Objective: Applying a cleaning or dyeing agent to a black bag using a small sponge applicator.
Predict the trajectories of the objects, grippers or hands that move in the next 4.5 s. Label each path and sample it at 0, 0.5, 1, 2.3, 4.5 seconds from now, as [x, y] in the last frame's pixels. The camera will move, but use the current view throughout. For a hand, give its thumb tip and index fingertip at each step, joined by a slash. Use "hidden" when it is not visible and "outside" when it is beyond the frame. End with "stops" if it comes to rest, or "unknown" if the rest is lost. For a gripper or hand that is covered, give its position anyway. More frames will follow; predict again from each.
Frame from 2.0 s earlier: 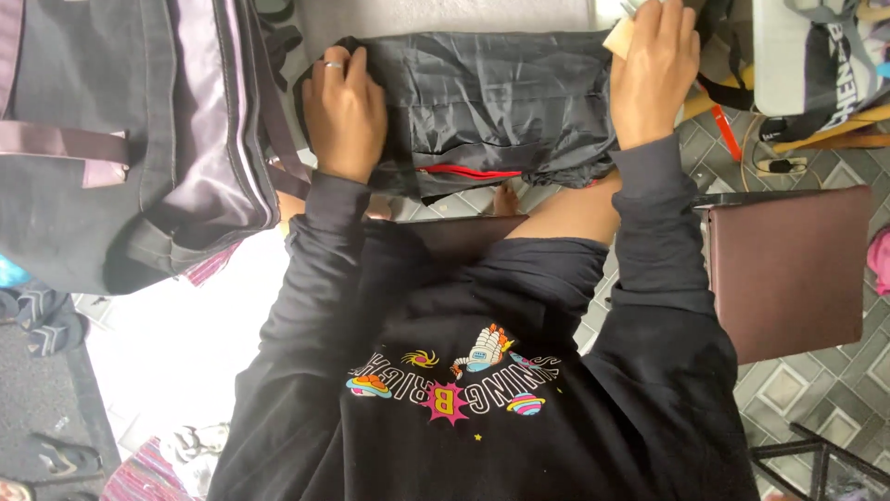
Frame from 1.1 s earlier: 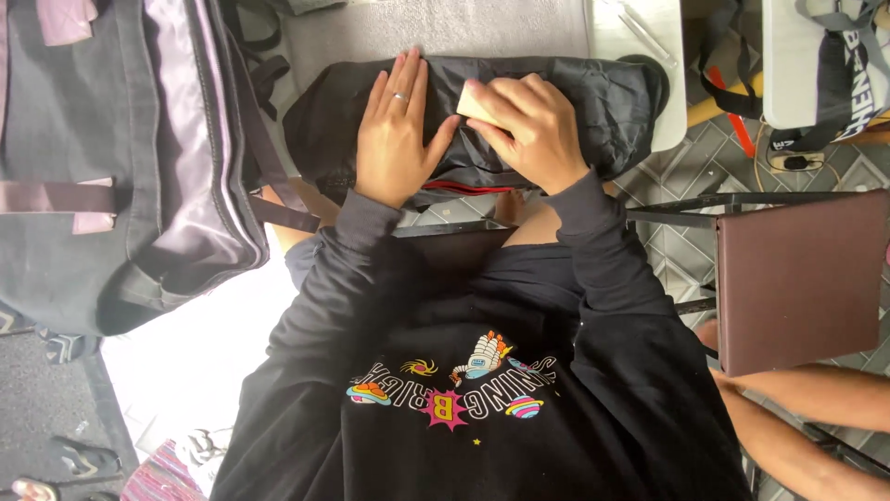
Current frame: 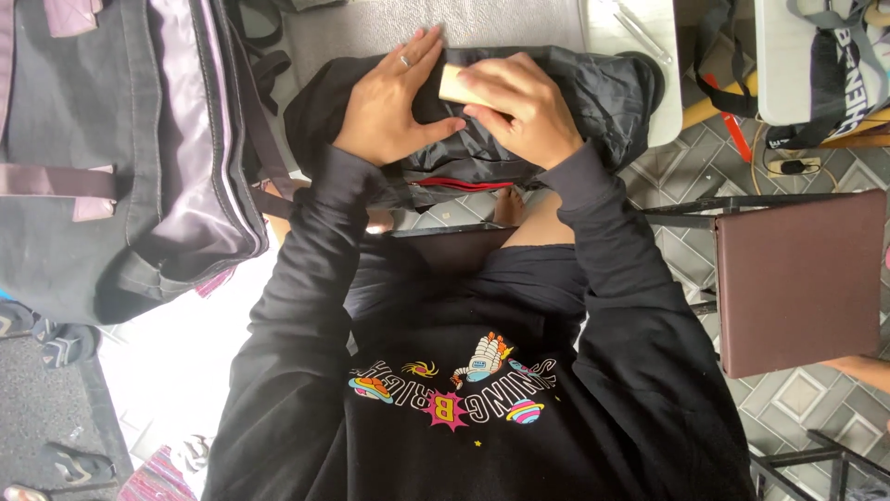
wooden brush with black bristles: [473, 88] [483, 63] [474, 85] [662, 10] outside
right hand: [472, 93]/[465, 67] [477, 77]/[477, 44] [473, 88]/[470, 61] outside outside

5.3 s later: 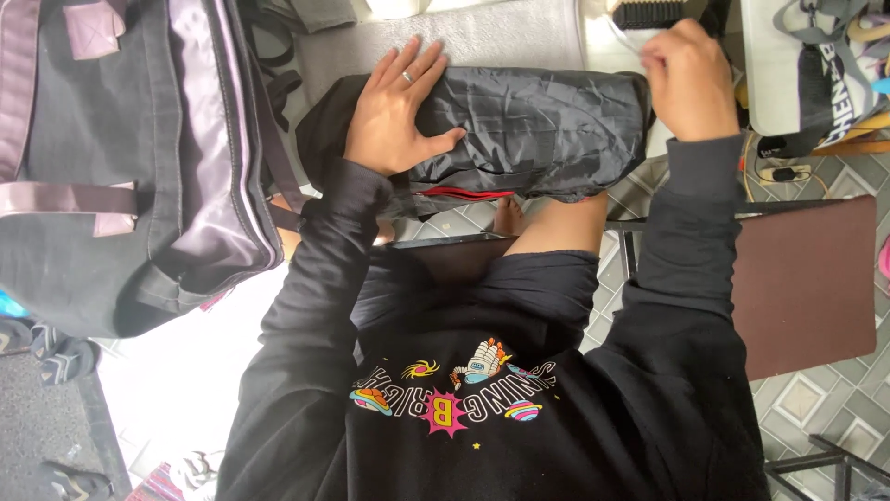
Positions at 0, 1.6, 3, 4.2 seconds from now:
clear plastic toothbrush: [633, 46] hidden [466, 93] [478, 100]
left hand: [462, 128]/[446, 55] [447, 107]/[427, 83] [434, 138]/[404, 66] [410, 108]/[414, 64]
right hand: [651, 53]/[647, 54] outside [486, 92]/[485, 89] [495, 95]/[497, 96]

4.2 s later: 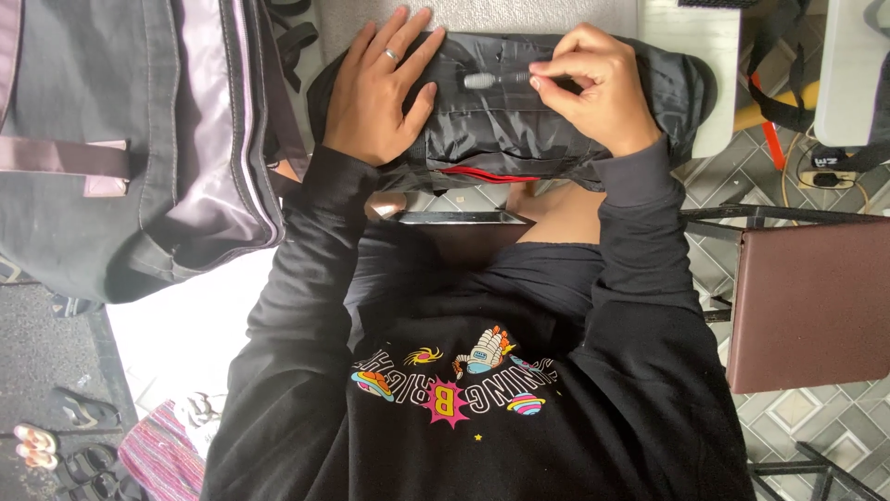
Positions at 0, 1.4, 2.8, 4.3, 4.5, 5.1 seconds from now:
clear plastic toothbrush: [510, 79] [520, 69] [522, 59] stops
left hand: [432, 80]/[442, 29] [435, 83]/[439, 26] [433, 82]/[411, 43] [415, 73]/[406, 33] stops
right hand: [530, 72]/[531, 74] [542, 62]/[543, 62] [543, 51]/[544, 48] [543, 52]/[546, 59] [546, 48]/[546, 54] [539, 51]/[542, 57]

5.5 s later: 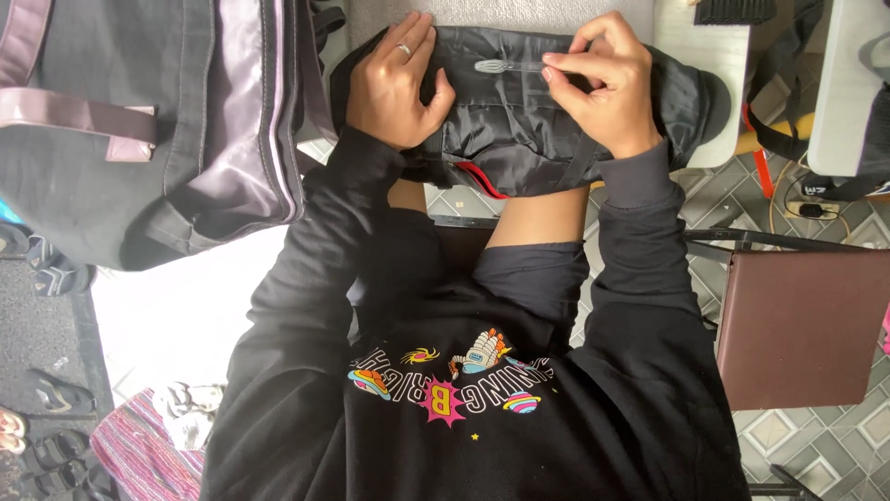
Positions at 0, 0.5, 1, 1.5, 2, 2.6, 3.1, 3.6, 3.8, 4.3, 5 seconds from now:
clear plastic toothbrush: [520, 65] [512, 64] [518, 58] [521, 61] [517, 57] [512, 40] [507, 39] [491, 76] [496, 77] [518, 80] [547, 75]
left hand: [440, 70]/[434, 32] [438, 70]/[436, 32] [438, 71]/[435, 33] [459, 86]/[445, 19] [459, 88]/[462, 19] [460, 87]/[450, 33] [459, 86]/[450, 31] [472, 100]/[454, 32] stops
right hand: [542, 61]/[543, 60] [532, 58]/[535, 59] [541, 54]/[543, 57] [542, 55]/[543, 57] [537, 54]/[539, 51] [533, 37]/[535, 41] [528, 36]/[531, 39] [511, 72]/[511, 66] [517, 70]/[518, 71] [539, 78]/[544, 76] [567, 76]/[569, 69]

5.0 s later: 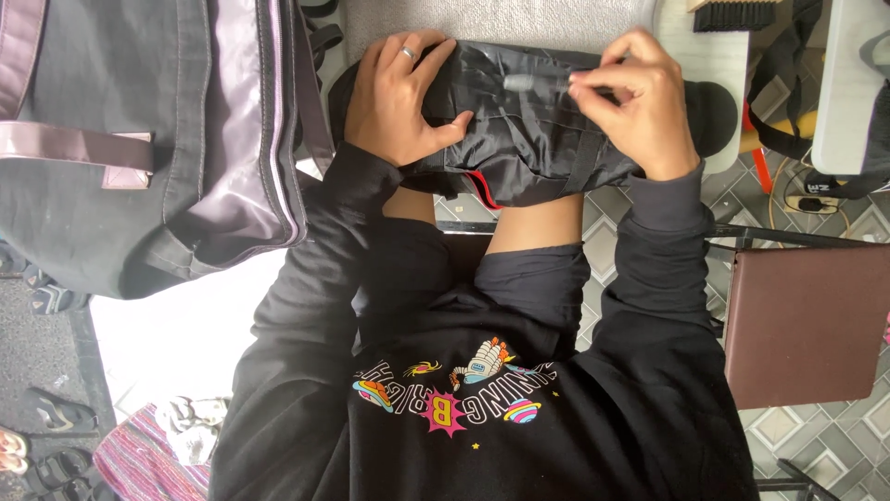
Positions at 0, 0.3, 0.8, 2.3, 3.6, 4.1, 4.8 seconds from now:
clear plastic toothbrush: [548, 84] [540, 102] [529, 94] [493, 66] [544, 55] [548, 57] [553, 56]
left hand: [470, 114]/[453, 43] [481, 117]/[451, 43] [460, 106]/[450, 41] [411, 58]/[435, 35] [434, 62]/[441, 36] [477, 112]/[449, 36] [476, 112]/[451, 39]
right hand: [569, 85]/[571, 77] [563, 102]/[561, 96] [548, 93]/[551, 92] [510, 67]/[516, 66] [567, 61]/[568, 55] [570, 64]/[573, 57] [573, 64]/[573, 59]

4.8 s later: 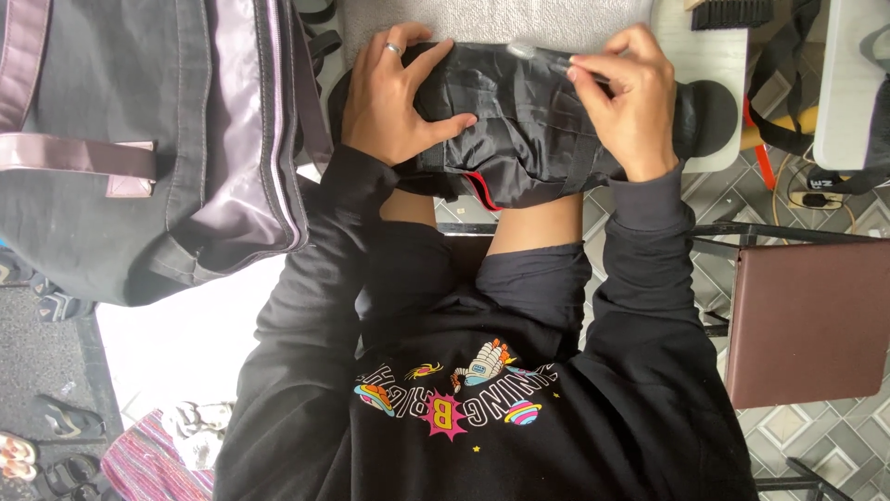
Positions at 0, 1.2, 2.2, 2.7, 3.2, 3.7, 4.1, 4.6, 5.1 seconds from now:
clear plastic toothbrush: [551, 58] [513, 102] [488, 71] [488, 110] [526, 120] [506, 118] [525, 113] [540, 101] [533, 99]
left hand: [475, 115]/[449, 43] [472, 103]/[446, 39] [405, 58]/[422, 32] [426, 58]/[425, 37] stops
right hand: [571, 66]/[571, 60] [536, 105]/[534, 95] [509, 74]/[511, 72] [510, 118]/[512, 117] [549, 123]/[549, 119] [530, 122]/[529, 111] [548, 116]/[550, 105] [564, 102]/[563, 91] [558, 99]/[559, 86]

